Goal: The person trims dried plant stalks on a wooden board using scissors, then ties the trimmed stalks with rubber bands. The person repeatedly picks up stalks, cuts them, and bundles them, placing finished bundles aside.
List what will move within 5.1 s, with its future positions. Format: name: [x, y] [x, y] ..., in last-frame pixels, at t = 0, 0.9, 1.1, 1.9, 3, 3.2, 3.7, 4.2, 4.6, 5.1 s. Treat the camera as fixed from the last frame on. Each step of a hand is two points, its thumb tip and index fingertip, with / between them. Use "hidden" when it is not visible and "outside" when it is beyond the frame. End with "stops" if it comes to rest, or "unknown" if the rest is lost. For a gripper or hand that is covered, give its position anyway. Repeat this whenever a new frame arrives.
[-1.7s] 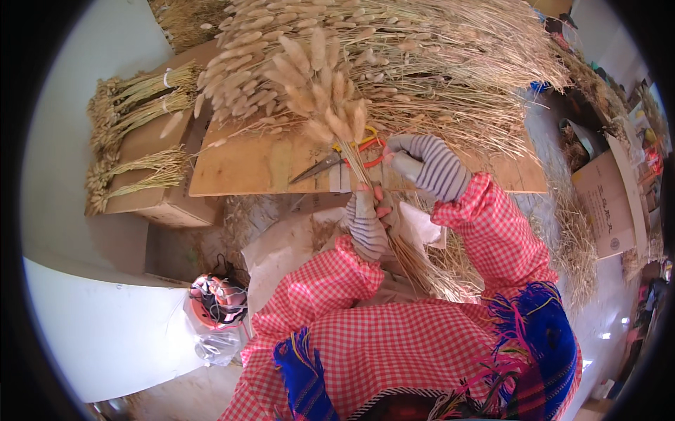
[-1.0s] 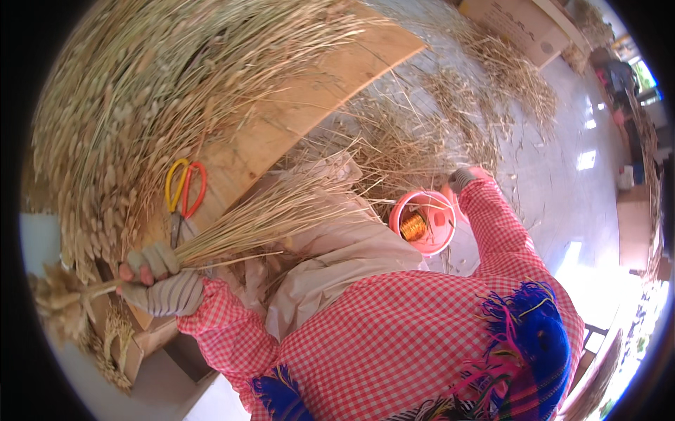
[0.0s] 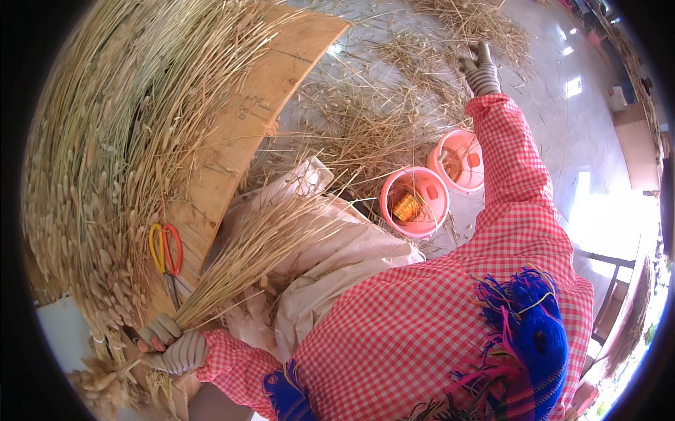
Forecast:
bunch of dried bunny-tail grass: [179, 321] [180, 321] [182, 316] [169, 331] [174, 324] [176, 327] [182, 321] [182, 321] [182, 321] [174, 314]
single dried grass stalk: hidden [446, 70] [423, 24] hidden [144, 148] stops
gold twist tie: hidden hidden hidden hidden hidden hidden hidden hidden [426, 124] [226, 60]
left hand: [142, 359]/[145, 345] [148, 356]/[149, 344] [152, 350]/[152, 337] [165, 340]/[165, 325] [166, 335]/[166, 324] [160, 342]/[164, 333] [150, 345]/[153, 336] [149, 348]/[154, 338] [154, 344]/[155, 334] [160, 331]/[163, 319]
right hand: [464, 59]/[463, 51] [460, 50]/[454, 51] [426, 14]/[421, 13] unknown

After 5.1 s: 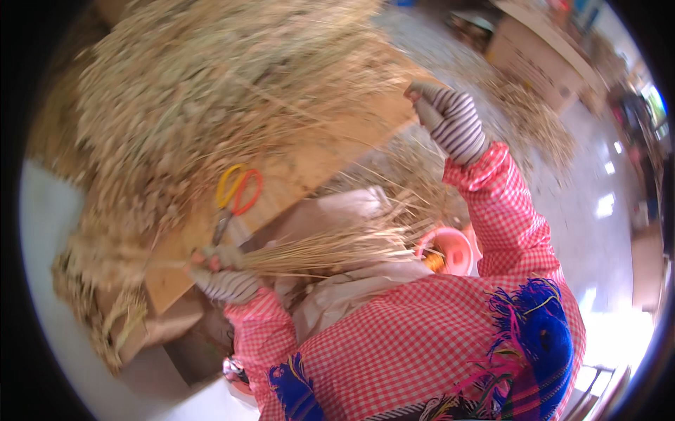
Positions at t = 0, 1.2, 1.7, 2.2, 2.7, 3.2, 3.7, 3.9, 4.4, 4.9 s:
bunch of dried bunny-tail grass: [216, 261] [265, 224] [268, 215] [259, 224] [272, 230] [275, 187] [269, 207] [265, 214] [283, 204] [286, 179]
gold twist tie: [409, 91] [278, 236] [268, 233] [264, 241] [298, 232] [282, 231] [265, 229] [277, 224] [272, 234] hidden
left hand: [187, 268]/[202, 259] [256, 235]/[277, 205] [268, 226]/[300, 217] [257, 236]/[287, 226] [265, 246]/[311, 240] [281, 218]/[284, 194] [269, 223]/[301, 222] [263, 225]/[290, 212] [273, 215]/[298, 200] [285, 215]/[309, 201]
right hand: [416, 99]/[407, 92] [293, 231]/[278, 218] [275, 231]/[278, 214] [269, 226]/[267, 230] [266, 217]/[274, 217] [274, 240]/[277, 222] [274, 237]/[264, 233] [297, 229]/[289, 214] [296, 255]/[290, 260] [301, 231]/[287, 213]

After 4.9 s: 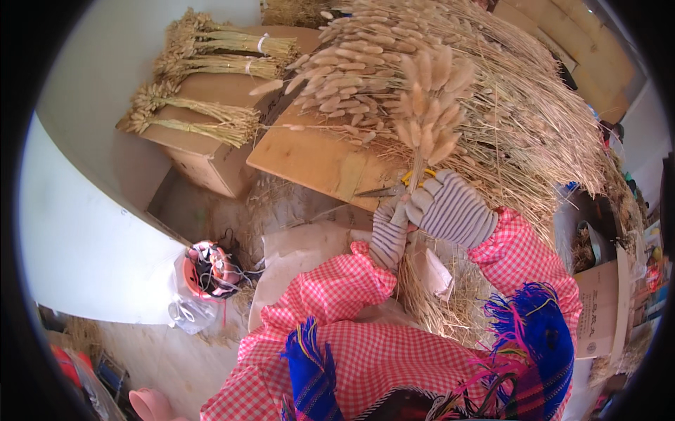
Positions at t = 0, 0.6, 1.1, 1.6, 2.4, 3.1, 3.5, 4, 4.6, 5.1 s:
bunch of dried bunny-tail grass: [416, 181] [406, 176] [408, 191] [407, 189] [407, 183] [416, 194] [393, 194] [368, 194] [373, 196] [380, 185]
scissors with yellow and red handles: [395, 188] [395, 188] [395, 188] [395, 188] [395, 188] [395, 188] [395, 188] [398, 186] [471, 217] [424, 243]
gold twist tie: hidden hidden [416, 201] hidden hidden [418, 200] [402, 201] [384, 204] [385, 195] [386, 188]
left hand: [404, 201]/[418, 201] [401, 201]/[410, 208] [416, 216]/[411, 185] [417, 219]/[412, 186] [418, 215]/[418, 190] [418, 216]/[424, 200] [396, 197]/[406, 194] [368, 196]/[374, 185] [372, 196]/[380, 200] [383, 191]/[391, 201]
right hand: [419, 214]/[415, 199] [412, 215]/[413, 202] [427, 202]/[420, 203] [416, 211]/[415, 201] [418, 213]/[418, 192] [426, 203]/[420, 192] [410, 210]/[402, 207] [421, 189]/[419, 177] [466, 238]/[460, 235] [429, 254]/[412, 263]

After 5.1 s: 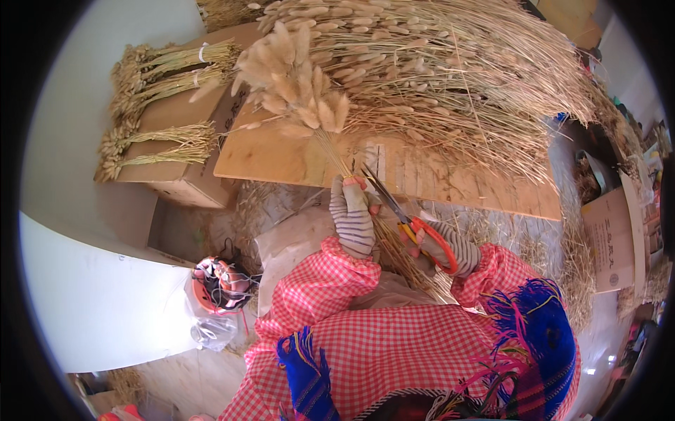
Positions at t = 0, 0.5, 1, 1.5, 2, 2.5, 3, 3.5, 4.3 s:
bunch of dried bunny-tail grass: [344, 171] [344, 175] [337, 180] [338, 182] [343, 177] [333, 176] [346, 177] [351, 175] [379, 126]
scissors with yellow and red handles: [406, 221] [396, 221] [438, 262] [443, 224] [440, 164] stops
gold twist tie: [351, 172] [349, 180] [338, 180] [338, 182] [344, 178] [339, 182] [355, 184] [358, 184] [385, 127]
left hand: [348, 177]/[361, 183] [345, 180]/[365, 175] [323, 179]/[345, 175] [336, 179]/[349, 176] [342, 180]/[354, 170] [337, 182]/[340, 161] [346, 182]/[347, 159] [352, 184]/[354, 163] [376, 181]/[381, 165]
right hand: [415, 232]/[402, 242] [411, 226]/[396, 249] [457, 276]/[440, 289] [438, 234]/[441, 230] [399, 197]/[389, 177] [386, 120]/[381, 100] [365, 185]/[365, 187] [367, 187]/[369, 191] [434, 166]/[431, 135]

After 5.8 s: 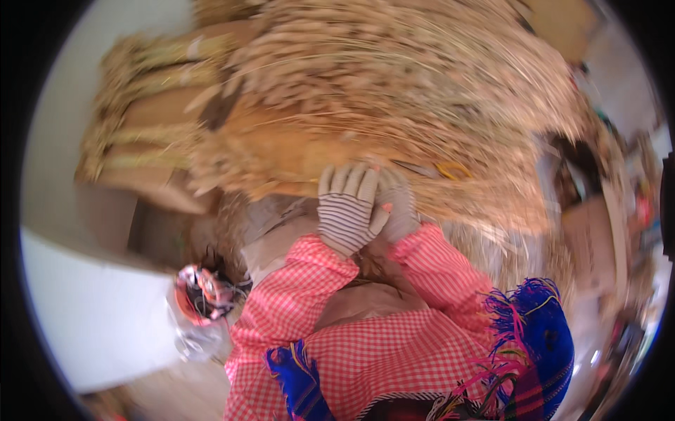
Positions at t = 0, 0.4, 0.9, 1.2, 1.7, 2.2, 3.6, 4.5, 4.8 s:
bunch of dried bunny-tail grass: [311, 184] [347, 191] [345, 196] stops
scissors with yellow and red handles: [432, 171] [432, 171] [432, 171] [432, 171] [432, 171] [441, 172] [519, 203] [411, 127] [500, 124]
left hand: [389, 204]/[372, 169] [426, 225]/[447, 176] [423, 223]/[440, 202] [427, 223]/[445, 204] [430, 224]/[447, 203] [431, 225]/[445, 203] [437, 222]/[442, 203] [442, 219]/[445, 202] [443, 221]/[447, 202]
right hand: [365, 196]/[363, 173] [389, 184]/[381, 169] [411, 222]/[412, 196] [489, 194]/[489, 190] [477, 166]/[480, 164] [462, 181]/[463, 171] [529, 219]/[526, 215] [443, 133]/[439, 118] [522, 135]/[514, 124]

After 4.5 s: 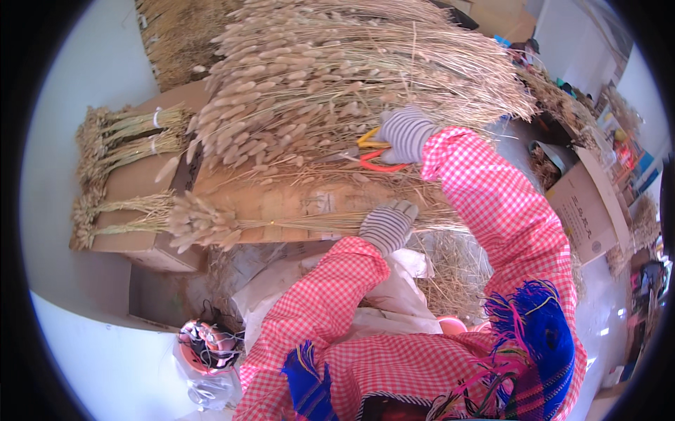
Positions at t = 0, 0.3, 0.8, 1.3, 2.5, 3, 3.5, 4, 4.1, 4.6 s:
bunch of dried bunny-tail grass: [314, 223] [317, 224] [320, 224] [323, 226] [327, 226] [327, 226] [330, 233] [366, 227] [370, 226] [341, 242]
scissors with yellow and red handles: [360, 154] [444, 128] [521, 100] [501, 234] [457, 264] [458, 263] [456, 253] [448, 258] [446, 259] [453, 272]
left hand: [411, 227]/[411, 211] [414, 229]/[414, 210] [411, 227]/[412, 211] [405, 222]/[409, 205] [410, 225]/[408, 200] [409, 219]/[406, 201] [414, 241]/[412, 218] [394, 236]/[402, 218] [396, 235]/[404, 219] [405, 237]/[411, 229]
right hand: [392, 151]/[387, 138] [470, 131]/[462, 122] [519, 98]/[527, 91] [512, 250]/[488, 246] [462, 269]/[443, 280] [461, 269]/[445, 281] [442, 272]/[431, 270] [439, 257]/[434, 274] [436, 262]/[433, 272] [442, 271]/[439, 272]

